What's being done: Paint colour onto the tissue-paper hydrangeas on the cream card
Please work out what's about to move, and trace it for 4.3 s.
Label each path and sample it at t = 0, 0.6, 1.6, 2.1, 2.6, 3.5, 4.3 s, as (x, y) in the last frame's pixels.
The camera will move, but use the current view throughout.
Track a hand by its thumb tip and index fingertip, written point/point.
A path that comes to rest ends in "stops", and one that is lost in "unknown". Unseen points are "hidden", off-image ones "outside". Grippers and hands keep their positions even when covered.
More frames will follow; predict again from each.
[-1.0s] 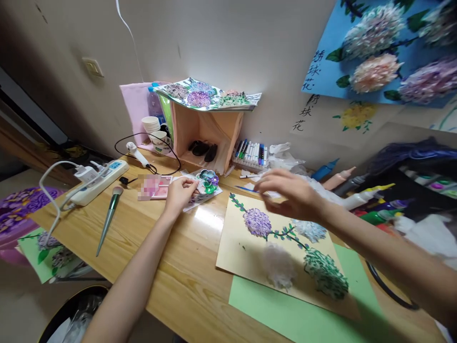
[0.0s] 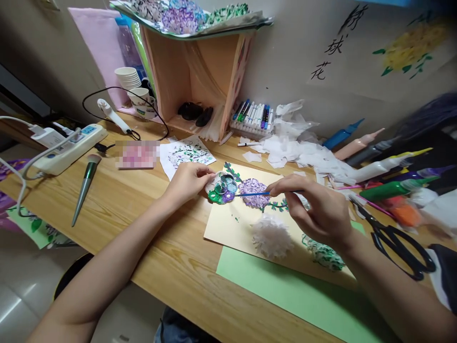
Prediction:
right hand: (284, 192)/(270, 197) (273, 195)/(260, 198) (273, 190)/(262, 194) (274, 189)/(262, 193) (274, 190)/(262, 194) (275, 188)/(263, 190) (277, 192)/(265, 196)

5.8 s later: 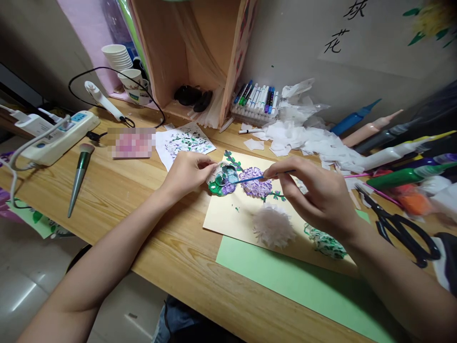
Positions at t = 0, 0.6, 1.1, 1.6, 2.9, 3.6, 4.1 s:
thin blue paintbrush: (250, 179) (253, 183) (253, 183) (252, 183) (249, 184) (260, 173) (246, 185)
right hand: (279, 178)/(266, 183) (280, 176)/(266, 179) (279, 175)/(266, 177) (280, 176)/(265, 180) (276, 179)/(262, 183) (289, 161)/(276, 167) (272, 185)/(258, 184)

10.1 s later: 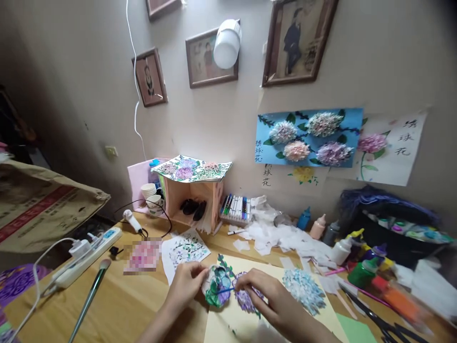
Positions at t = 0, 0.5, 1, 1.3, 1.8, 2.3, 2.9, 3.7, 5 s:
small flower-shaped paint palette: (217, 286) (219, 283) (220, 284) (220, 284) (219, 283) (220, 283) (198, 272) (194, 276) (194, 276)
thin blue paintbrush: (230, 290) (233, 293) (231, 295) (234, 292) (236, 286) (240, 284) (296, 275) hidden (342, 310)
cream card with tissue-paper hydrangeas: (271, 310) (271, 310) (271, 310) (271, 310) (271, 310) (271, 310) (271, 310) (285, 331) (278, 278)
left hand: (209, 266)/(211, 275) (212, 268)/(212, 276) (213, 269)/(213, 276) (213, 270)/(214, 275) (213, 269)/(213, 274) (214, 269)/(213, 275) (196, 260)/(193, 262) (227, 301)/(219, 285) (230, 260)/(227, 250)
right hand: (246, 288)/(237, 294) (253, 289)/(241, 291) (253, 289)/(242, 292) (253, 291)/(242, 293) (255, 285)/(244, 287) (259, 282)/(247, 285) (314, 260)/(308, 263) unknown

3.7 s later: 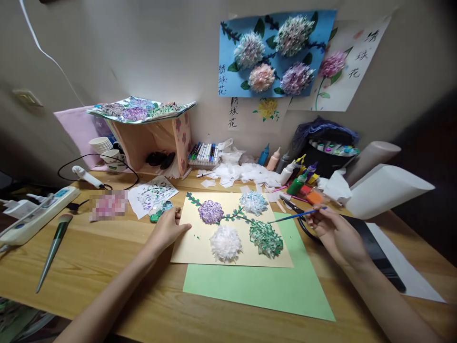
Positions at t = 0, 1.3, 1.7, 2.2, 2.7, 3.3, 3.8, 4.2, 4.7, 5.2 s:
small flower-shaped paint palette: (161, 212) (161, 212) (161, 211) (163, 212) (170, 211) (197, 216) stops
thin blue paintbrush: hidden (271, 205) (246, 176) (239, 183) (238, 184) (240, 184) (239, 186) stops
cream card with tissue-paper hydrangeas: (233, 229) (232, 199) stops
left hand: (191, 222)/(185, 214) (195, 195)/(192, 189) (156, 189)/(158, 193) (155, 205)/(155, 208) (166, 200)/(163, 203) (194, 208)/(189, 211) stops

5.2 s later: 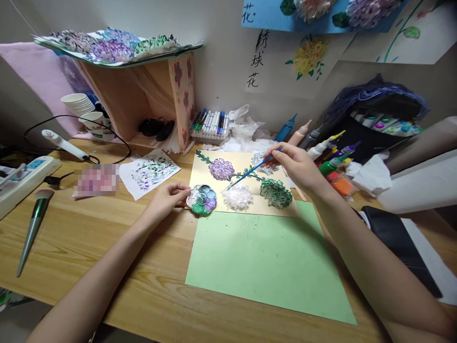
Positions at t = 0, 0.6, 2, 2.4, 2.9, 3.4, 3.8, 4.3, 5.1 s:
thin blue paintbrush: (253, 169) (259, 167) (234, 193) (233, 196) (234, 192) (255, 170) (246, 174) (247, 173) (252, 170)
right hand: (267, 150)/(266, 156) (277, 151)/(274, 155) (256, 183)/(246, 186) (255, 180)/(246, 184) (255, 174)/(249, 180) (271, 154)/(266, 161) (260, 161)/(256, 166) (260, 162)/(255, 166) (267, 156)/(262, 162)

